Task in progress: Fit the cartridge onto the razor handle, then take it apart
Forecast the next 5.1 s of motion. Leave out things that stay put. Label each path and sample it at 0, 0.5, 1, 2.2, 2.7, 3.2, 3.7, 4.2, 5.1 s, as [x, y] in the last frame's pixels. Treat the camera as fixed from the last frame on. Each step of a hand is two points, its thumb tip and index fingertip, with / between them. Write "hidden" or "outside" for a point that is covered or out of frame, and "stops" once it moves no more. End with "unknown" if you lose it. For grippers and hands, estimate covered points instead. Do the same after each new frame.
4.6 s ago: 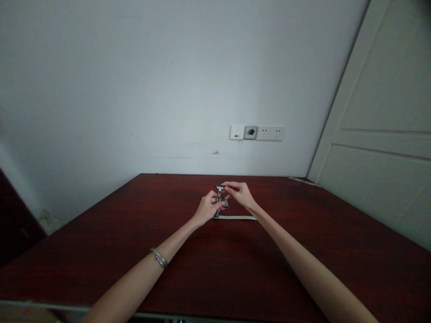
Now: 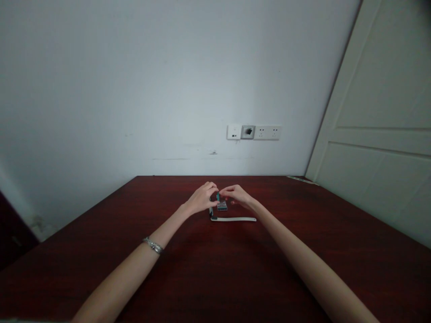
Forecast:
teal razor cartridge: [218, 196] [221, 191] [221, 187] [224, 199] [223, 202] stops
left hand: [219, 203]/[220, 195] [216, 194]/[217, 186] [220, 189]/[220, 190] [215, 202]/[215, 199] [218, 207]/[217, 199] [220, 209]/[220, 200] stops
right hand: [221, 194]/[219, 196] [223, 189]/[222, 191] [223, 187]/[222, 188] [229, 201]/[227, 200] [229, 204]/[227, 204] [228, 204]/[226, 204] [228, 205]/[226, 204] [229, 201]/[228, 203] [226, 203]/[225, 204]

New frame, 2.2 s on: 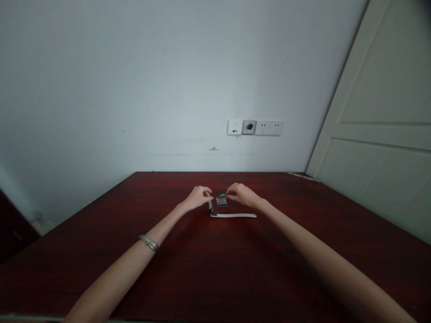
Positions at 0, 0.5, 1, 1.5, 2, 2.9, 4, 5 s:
left hand: [213, 198]/[214, 194] [216, 203]/[216, 194] [218, 205]/[219, 196] [219, 205]/[221, 197] [218, 206]/[220, 197] [219, 205]/[220, 197] [217, 203]/[220, 195] [218, 207]/[222, 196]

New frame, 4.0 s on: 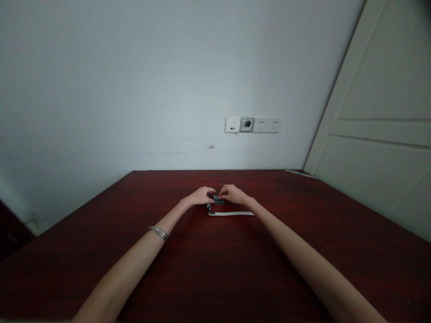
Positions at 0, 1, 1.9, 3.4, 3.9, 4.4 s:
white toothbrush: [232, 214] [232, 214] [232, 214] [269, 196] [293, 199] [296, 202]
left hand: [214, 202]/[217, 194] [215, 206]/[219, 195] [212, 199]/[215, 190] [202, 196]/[198, 202] [203, 191]/[201, 196] [186, 189]/[186, 193]
right hand: [220, 197]/[219, 197] [220, 199]/[218, 199] [227, 192]/[226, 193] [273, 199]/[273, 200] [295, 202]/[300, 203] [232, 190]/[234, 188]

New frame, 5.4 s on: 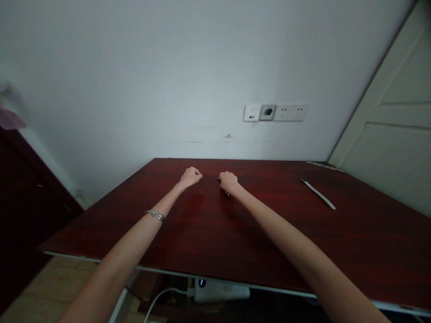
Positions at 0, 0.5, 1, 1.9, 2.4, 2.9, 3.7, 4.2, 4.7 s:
black and silver razor handle: [223, 186] [256, 168] [333, 181] [328, 184] [332, 186] [332, 187] [330, 183] [329, 187] [329, 187]
small clear cartridge case: [236, 185] [236, 185] [237, 184] [271, 181] [307, 183] [311, 185] [305, 187] stops
left hand: [201, 177]/[201, 180] [228, 189]/[227, 177] [239, 190]/[242, 177] [275, 186]/[275, 174] [310, 187]/[309, 178] [312, 189]/[311, 180] [301, 181]/[293, 171] [234, 175]/[231, 169] [223, 181]/[221, 176]
right hand: [223, 185]/[221, 181] [254, 171]/[257, 171] [330, 184]/[334, 186] [329, 185]/[332, 189] [339, 182]/[339, 186] [330, 185]/[331, 186] [328, 180]/[328, 180] [259, 174]/[257, 174] [242, 181]/[244, 174]

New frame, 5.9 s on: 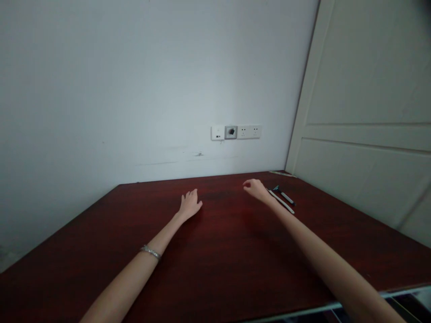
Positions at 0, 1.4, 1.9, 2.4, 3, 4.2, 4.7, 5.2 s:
black and silver razor handle: [286, 196] [286, 196] [286, 196] [286, 196] [286, 196] [284, 194] [281, 192] [227, 179]
small clear cartridge case: hidden [271, 195] [223, 188] [196, 204] [198, 208] [203, 207] stops
white toothbrush: [281, 201] [281, 198] [261, 194] [215, 209] [214, 213] stops
left hand: [201, 201]/[197, 190] [275, 200]/[271, 191] [223, 193]/[223, 183] [193, 208]/[196, 196] [196, 213]/[199, 203] [201, 196]/[205, 192] [200, 192]/[203, 189] [217, 181]/[217, 184]
right hand: [246, 187]/[243, 186] [284, 202]/[285, 202] [262, 195]/[261, 198] [216, 214]/[218, 217] [212, 218]/[214, 219] [283, 195]/[287, 197] [281, 195]/[283, 195] [228, 182]/[228, 183]

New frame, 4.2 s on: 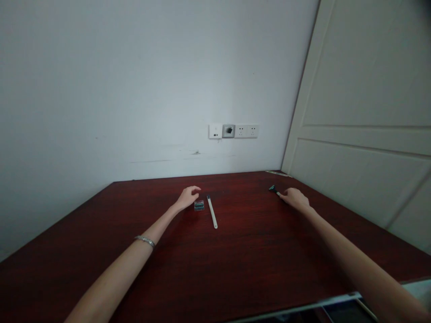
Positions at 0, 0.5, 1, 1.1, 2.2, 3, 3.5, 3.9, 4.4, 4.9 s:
black and silver razor handle: [280, 194] [277, 192] [224, 178] [216, 181] [183, 208] [184, 210] [184, 210] [186, 209] [191, 209] [191, 209]
left hand: [197, 194]/[202, 190] [196, 190]/[200, 188] [214, 180]/[214, 183] [215, 179]/[215, 182] [185, 206]/[180, 210] [185, 208]/[181, 211] [186, 207]/[182, 211] [187, 206]/[184, 211] [191, 206]/[188, 211] [193, 203]/[186, 211]
right hand: [279, 195]/[283, 197] [277, 194]/[278, 195] [225, 181]/[225, 182] [217, 184]/[217, 185] [210, 210]/[215, 210] [219, 208]/[223, 209] [211, 202]/[215, 202] [199, 212]/[197, 196] [206, 213]/[203, 197] [228, 194]/[228, 192]

